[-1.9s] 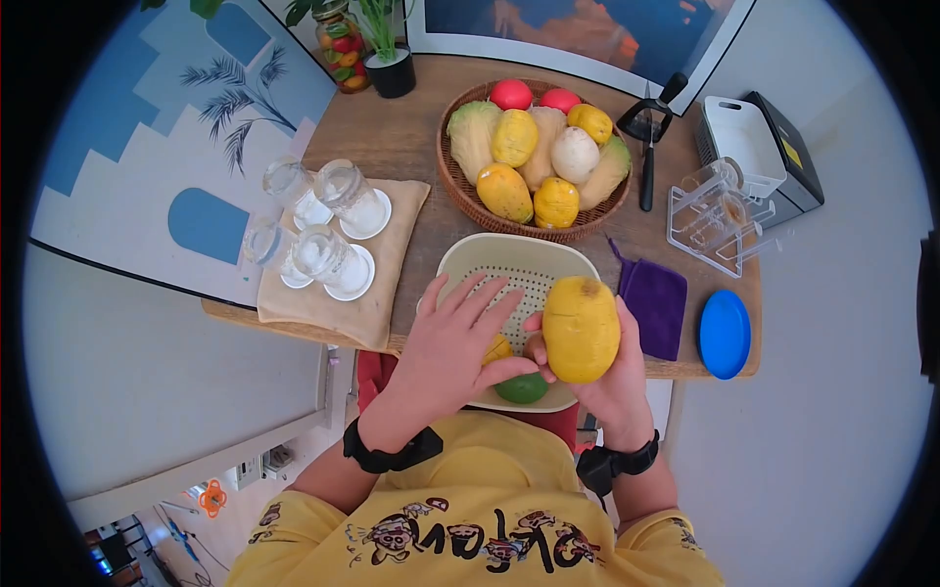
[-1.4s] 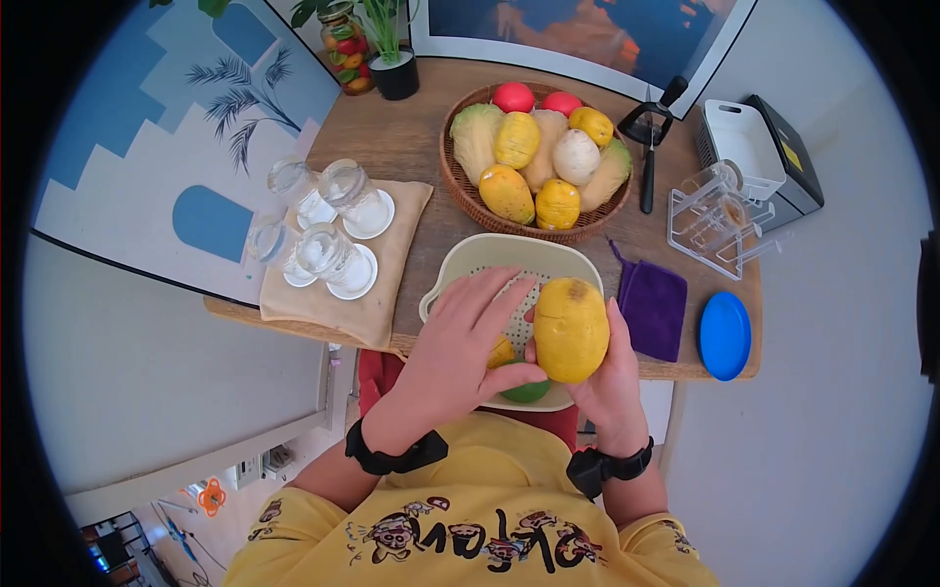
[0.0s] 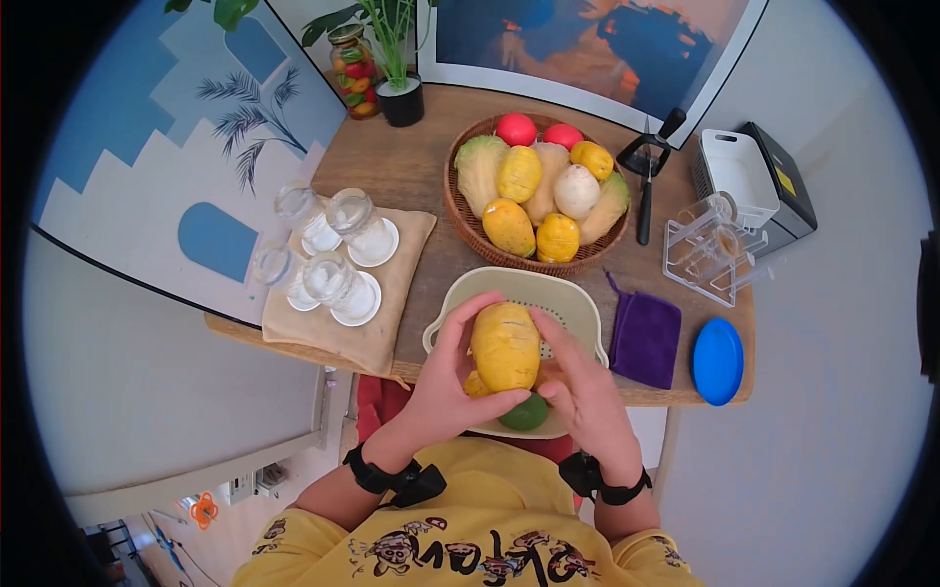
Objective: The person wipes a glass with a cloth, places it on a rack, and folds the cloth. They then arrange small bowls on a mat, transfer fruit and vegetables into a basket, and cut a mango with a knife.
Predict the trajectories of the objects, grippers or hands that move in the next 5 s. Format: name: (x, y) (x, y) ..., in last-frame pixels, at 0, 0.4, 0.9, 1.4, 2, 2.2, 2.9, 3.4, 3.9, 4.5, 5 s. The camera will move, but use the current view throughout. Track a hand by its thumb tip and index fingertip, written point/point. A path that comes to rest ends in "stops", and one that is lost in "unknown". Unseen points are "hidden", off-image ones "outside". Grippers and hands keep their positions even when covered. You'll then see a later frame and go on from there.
pale yellow mango: (505, 346) (503, 351) (503, 357) (485, 360) (572, 125) (557, 123) (555, 147) stops
left hand: (525, 400)/(496, 296) (519, 397)/(495, 291) (510, 401)/(505, 313) (485, 396)/(482, 302) (474, 380)/(469, 314) (463, 386)/(462, 330) (446, 375)/(451, 340) (456, 359)/(464, 330) (467, 360)/(477, 333) (457, 366)/(463, 341) (479, 373)/(485, 313)
right hand: (516, 403)/(524, 329) (532, 363)/(540, 310) (479, 375)/(494, 295) (486, 400)/(475, 301) (559, 155)/(571, 82) (552, 150)/(549, 89) (551, 156)/(548, 104) (574, 336)/(560, 302) (520, 385)/(503, 347) (473, 396)/(463, 363) (512, 407)/(499, 327)

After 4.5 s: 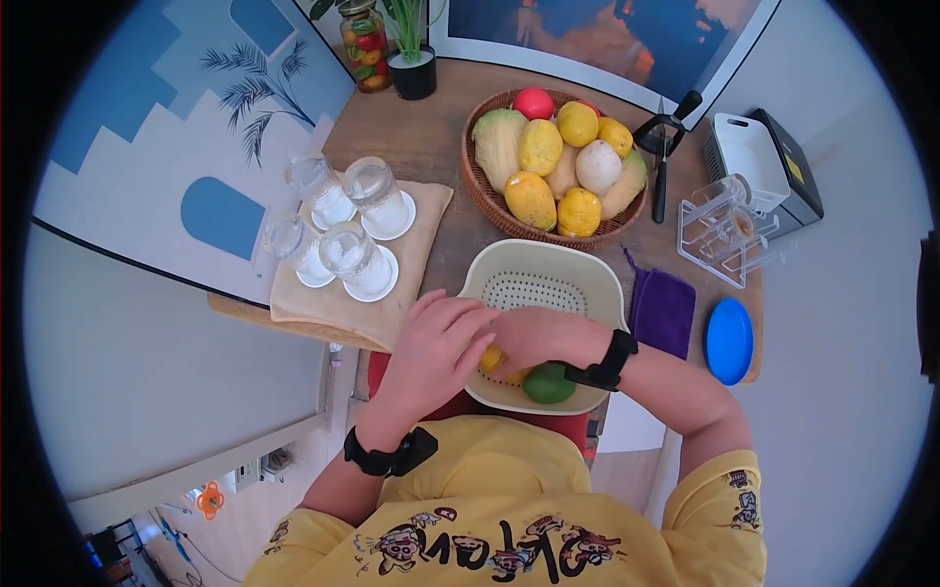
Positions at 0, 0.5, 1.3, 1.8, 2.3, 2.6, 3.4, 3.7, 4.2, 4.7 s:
orange-yellow mango: (499, 361) (536, 352) (560, 318) (593, 318) (538, 118) (525, 88) (543, 107) stops
left hand: (487, 340)/(494, 314) (517, 346)/(518, 285) (563, 365)/(550, 258) (578, 383)/(585, 263) (537, 165)/(545, 75) (512, 119)/(533, 59) (516, 125)/(553, 98) (510, 126)/(556, 100) (517, 99)/(539, 68) (509, 227)/(515, 208)
right hand: (497, 372)/(485, 338) (552, 381)/(537, 299) (542, 378)/(566, 288) (588, 378)/(614, 266) (618, 333)/(637, 279) (645, 344)/(661, 301) (666, 335)/(677, 303) unknown

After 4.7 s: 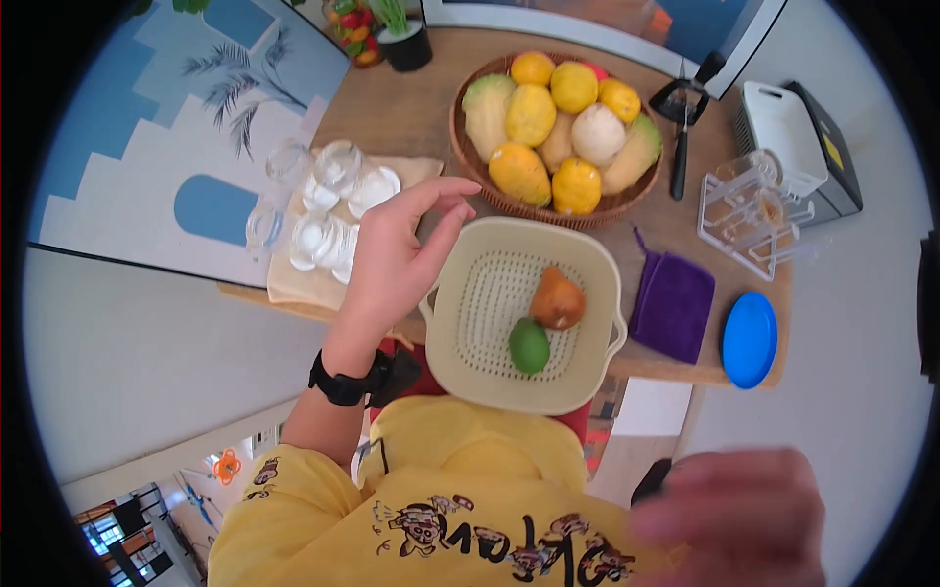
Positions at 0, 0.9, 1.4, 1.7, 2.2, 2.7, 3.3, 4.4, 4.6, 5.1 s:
green avocado: (529, 346) (533, 351) (521, 341) (507, 338) (449, 322) (443, 326) (429, 326) (458, 317) (474, 326) (506, 308)
brown pear: (557, 299) (557, 299) (557, 299) (557, 299) (549, 301) (541, 294) (565, 130) (553, 134) stops
left hand: (460, 212)/(470, 189) (521, 381)/(549, 350) (533, 383)/(546, 299) (519, 379)/(518, 284) (466, 360)/(449, 279) (456, 363)/(442, 285) (443, 365)/(425, 286) (464, 356)/(448, 272) (477, 368)/(471, 280) (519, 357)/(503, 255)
right hand: (616, 554)/(634, 547) (595, 437)/(581, 419) (548, 384)/(555, 324) (517, 366)/(531, 289) (547, 335)/(557, 276) (536, 329)/(533, 259) (554, 159)/(573, 93) (447, 333)/(463, 262) (474, 334)/(490, 262) (531, 366)/(547, 282)

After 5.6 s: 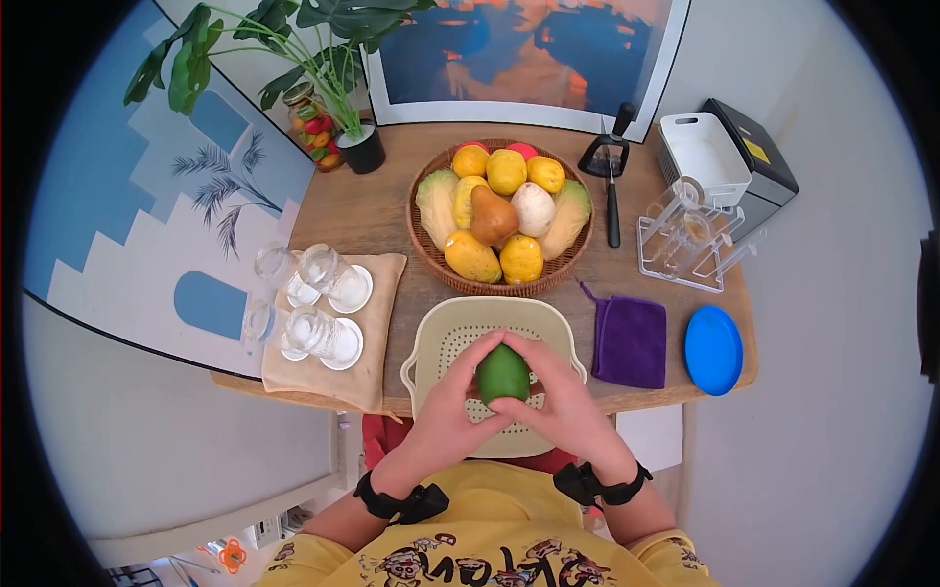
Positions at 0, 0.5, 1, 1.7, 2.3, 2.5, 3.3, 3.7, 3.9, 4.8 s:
green avocado: (502, 376) (530, 163) (507, 176) stops
pale green plastic colander: (495, 376) (495, 376) (495, 376) (496, 374) (518, 381) (524, 383) (536, 376) (534, 327) (425, 165) (324, 185)
left hand: (513, 416)/(496, 334) (459, 410)/(447, 355) (424, 402)/(409, 359) (433, 379)/(420, 355) (450, 386)/(435, 358) (454, 382)/(446, 359) (459, 377)/(449, 351) (416, 369)/(408, 339) (450, 384)/(445, 364) (452, 390)/(447, 378)
right hand: (501, 399)/(506, 332) (511, 169)/(532, 133) (504, 168)/(516, 137) (574, 389)/(581, 365) (594, 380)/(602, 360) (599, 378)/(603, 362) (621, 389)/(628, 361) (651, 312)/(651, 302) (557, 129)/(558, 124) (372, 158)/(379, 157)

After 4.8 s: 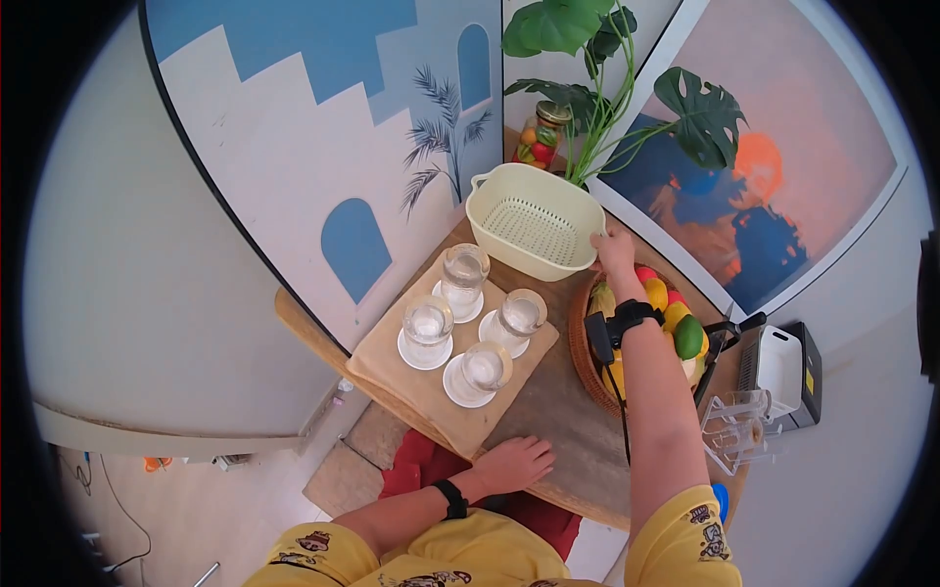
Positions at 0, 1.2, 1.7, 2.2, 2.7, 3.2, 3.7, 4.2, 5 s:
pale green plastic colander: (536, 222) (515, 231) stops
purple cloth: (667, 486) (667, 486) (669, 485) (664, 456) (648, 469) (556, 433) (575, 445) (648, 487) (573, 456)
left hand: (547, 470)/(547, 458) (549, 472)/(552, 461) (552, 466)/(553, 457) (555, 463)/(555, 457) (562, 465)/(564, 454) (562, 484)/(576, 457) (567, 500)/(584, 466) (582, 510)/(604, 485) (553, 482)/(573, 457)
right hand: (592, 235)/(593, 235) (645, 295)/(665, 277) (649, 492)/(669, 475) (637, 466)/(655, 446) (629, 481)/(649, 462) (537, 470)/(546, 438) (552, 488)/(568, 460) (626, 501)/(648, 484) (582, 489)/(592, 468)

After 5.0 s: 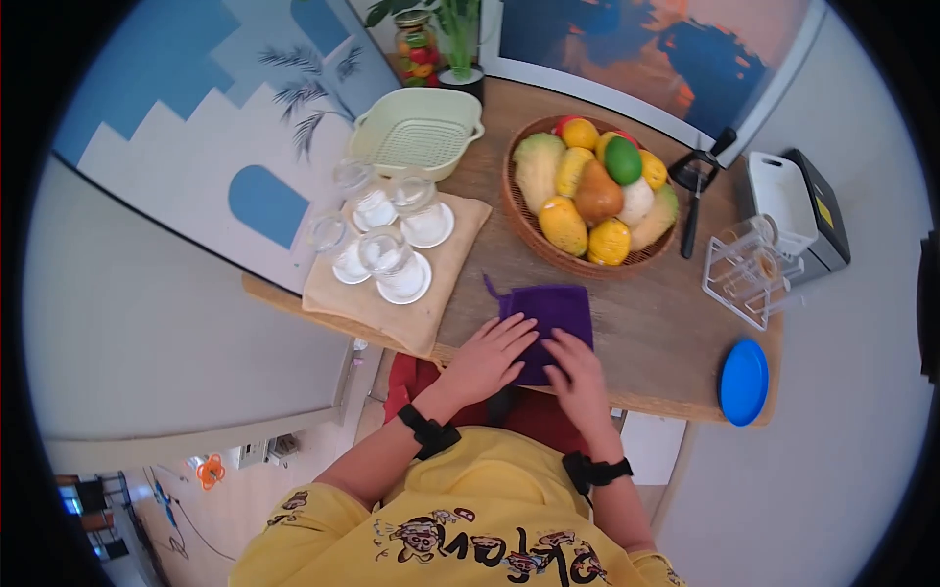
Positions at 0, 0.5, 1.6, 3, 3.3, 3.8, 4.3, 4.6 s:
blue plate: (743, 382) (745, 379) (695, 346) stops
clear drinking glass: (391, 260) (391, 260) (391, 260) (391, 260) (380, 255) (659, 289) (736, 336) (731, 333)
right hand: (559, 367)/(561, 339) (726, 407)/(742, 399) (667, 372)/(668, 369) (386, 291)/(404, 221) (383, 283)/(403, 226) (648, 305)/(700, 273) (735, 330)/(762, 329) (730, 328)/(755, 327)

